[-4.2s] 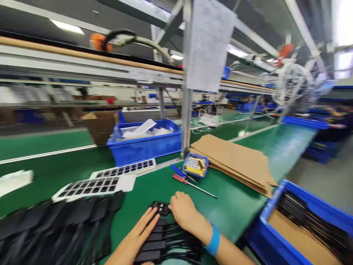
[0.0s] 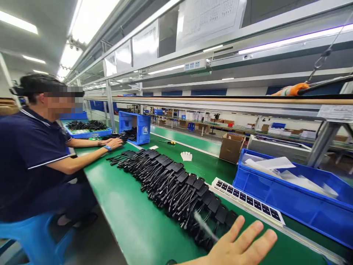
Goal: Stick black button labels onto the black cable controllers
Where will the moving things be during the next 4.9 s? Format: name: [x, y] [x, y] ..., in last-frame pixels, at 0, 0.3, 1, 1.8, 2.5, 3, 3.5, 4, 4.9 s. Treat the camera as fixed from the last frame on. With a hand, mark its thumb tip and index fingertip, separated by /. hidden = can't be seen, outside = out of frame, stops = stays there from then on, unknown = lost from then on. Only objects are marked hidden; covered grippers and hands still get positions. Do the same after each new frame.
black cable controller: hidden [234, 219] [234, 219] [245, 223] outside outside outside outside outside
black button label: hidden outside outside [280, 263] stops
left hand: outside/[274, 258] outside/[261, 254] outside [245, 233]/[249, 224] outside outside outside outside outside

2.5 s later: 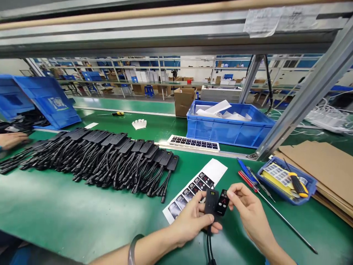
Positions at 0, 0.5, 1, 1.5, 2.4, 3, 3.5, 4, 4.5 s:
white sheet of black button labels: [195, 191] [195, 191] [195, 191] [195, 191] [195, 191] [195, 191] [195, 191] [195, 191] [199, 181]
black cable controller: [211, 202] [216, 209] [217, 208] [218, 207] [211, 203] [232, 185] [245, 186] stops
black button label: [222, 202] [218, 205] [219, 204] [219, 205] [212, 203] [232, 185] [245, 186] stops
black button label: [206, 180] [206, 180] [206, 180] [206, 180] [206, 180] [206, 180] [206, 180] [212, 183] [218, 165]
black button label: [201, 185] [201, 185] [201, 185] [201, 185] [201, 185] [201, 185] [201, 185] [201, 185] [200, 177]
black button label: [195, 190] [195, 190] [195, 190] [195, 190] [195, 190] [195, 190] [195, 190] [195, 190] [193, 180]
black button label: [189, 196] [189, 196] [189, 196] [189, 196] [189, 196] [189, 196] [189, 196] [189, 196] [187, 184]
left hand: [220, 219]/[213, 201] [225, 229]/[218, 202] [223, 221]/[219, 202] [225, 222]/[220, 203] [211, 198]/[212, 198] [218, 225]/[220, 201] [221, 238]/[218, 205] [221, 236]/[219, 202] [205, 201]/[207, 184]
right hand: [228, 191]/[229, 194] [220, 195]/[223, 200] [221, 196]/[223, 200] [221, 196]/[223, 200] [213, 205]/[210, 185] [234, 195]/[232, 177] [208, 182]/[206, 174] [211, 174]/[211, 176] [228, 163]/[228, 165]

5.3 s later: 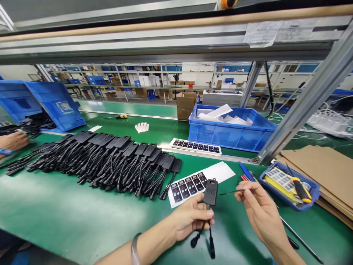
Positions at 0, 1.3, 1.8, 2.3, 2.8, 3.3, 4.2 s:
black cable controller: [211, 192] [220, 214] [220, 215] [219, 215] [212, 206] [213, 197] hidden
black button label: [230, 192] [223, 208] [224, 208] [221, 210] [214, 204] [216, 196] hidden
left hand: [215, 211]/[212, 201] [227, 226]/[224, 210] [229, 229]/[223, 207] [219, 212]/[223, 209] [212, 199]/[216, 199] [214, 202]/[214, 190] [194, 203]/[200, 203]
right hand: [246, 189]/[242, 189] [224, 199]/[224, 202] [224, 199]/[224, 203] [219, 201]/[218, 193] [213, 212]/[211, 186] [216, 204]/[213, 184] [203, 178]/[202, 174]

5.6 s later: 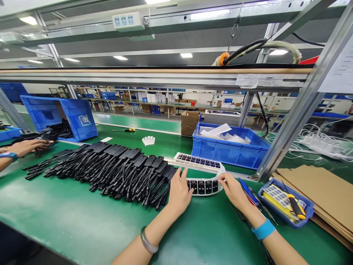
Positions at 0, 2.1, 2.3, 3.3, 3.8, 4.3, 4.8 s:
white sheet of black button labels: [207, 187] [217, 185] stops
black cable controller: hidden hidden [214, 218] [219, 222] [219, 223] [219, 223] [213, 217]
black button label: [215, 186] [231, 205] [227, 210] [220, 220] [220, 222] [219, 223] [213, 217]
black button label: [208, 187] [218, 187] stops
black button label: [201, 187] [210, 188] stops
right hand: [219, 180]/[220, 183] [236, 200]/[235, 203] [234, 199]/[233, 203] [221, 208]/[223, 212] [222, 208]/[224, 212] [220, 209]/[221, 206] [211, 224]/[212, 198]

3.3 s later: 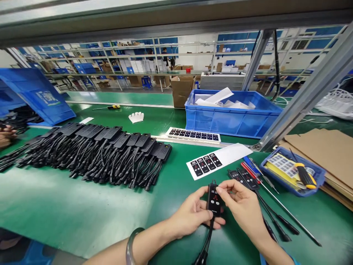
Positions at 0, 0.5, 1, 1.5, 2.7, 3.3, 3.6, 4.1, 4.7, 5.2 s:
black cable controller: [214, 199] [214, 201] [214, 200] [208, 195] [225, 184] stops
black cable controller: [165, 152] [165, 152] [165, 152] [165, 152] [165, 152] [165, 152] [165, 152] [165, 152] [175, 155] [206, 189]
black button label: [215, 199] [215, 200] [214, 200] [208, 195] [225, 184] stops
black button label: [215, 160] [215, 160] [215, 160] [215, 160] [215, 160] [215, 160] [214, 163] [217, 149] [216, 179] [215, 189]
left hand: [221, 215]/[218, 191] [223, 216]/[219, 191] [217, 207]/[217, 193] [205, 187]/[212, 186] [203, 196]/[200, 178] [204, 195]/[200, 177] [204, 195]/[200, 176] [202, 193]/[195, 174] [170, 166]/[171, 152] [213, 207]/[211, 190]
right hand: [217, 188]/[219, 191] [218, 188]/[220, 191] [215, 188]/[217, 183] [205, 204]/[207, 175] [209, 162]/[209, 155] [211, 166]/[210, 158] [209, 161]/[208, 158] [219, 149]/[219, 149] [224, 180]/[223, 175] [220, 183]/[218, 183]

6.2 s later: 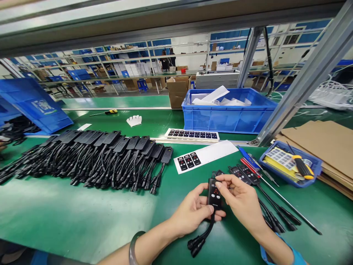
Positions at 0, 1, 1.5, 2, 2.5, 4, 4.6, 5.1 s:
black cable controller: [215, 194] [209, 194] [204, 190] [217, 176] stops
black cable controller: [167, 155] [167, 155] [167, 155] [167, 155] [167, 155] [166, 154] [204, 186] [211, 193]
black button label: [216, 193] [209, 194] [204, 189] [217, 176] stops
black button label: [195, 159] [195, 159] [195, 159] [195, 159] [195, 159] [209, 174] [215, 193] [212, 194]
left hand: [221, 207]/[217, 189] [205, 186]/[207, 191] [206, 186]/[206, 184] [185, 179]/[189, 170] [184, 180]/[186, 169] [165, 162]/[164, 155] [210, 198]/[204, 185] [217, 216]/[214, 189]
right hand: [217, 183]/[215, 181] [202, 210]/[207, 171] [208, 192]/[205, 172] [221, 183]/[212, 171] [193, 160]/[194, 147] [221, 167]/[222, 166] [222, 179]/[224, 181] [215, 184]/[218, 185]

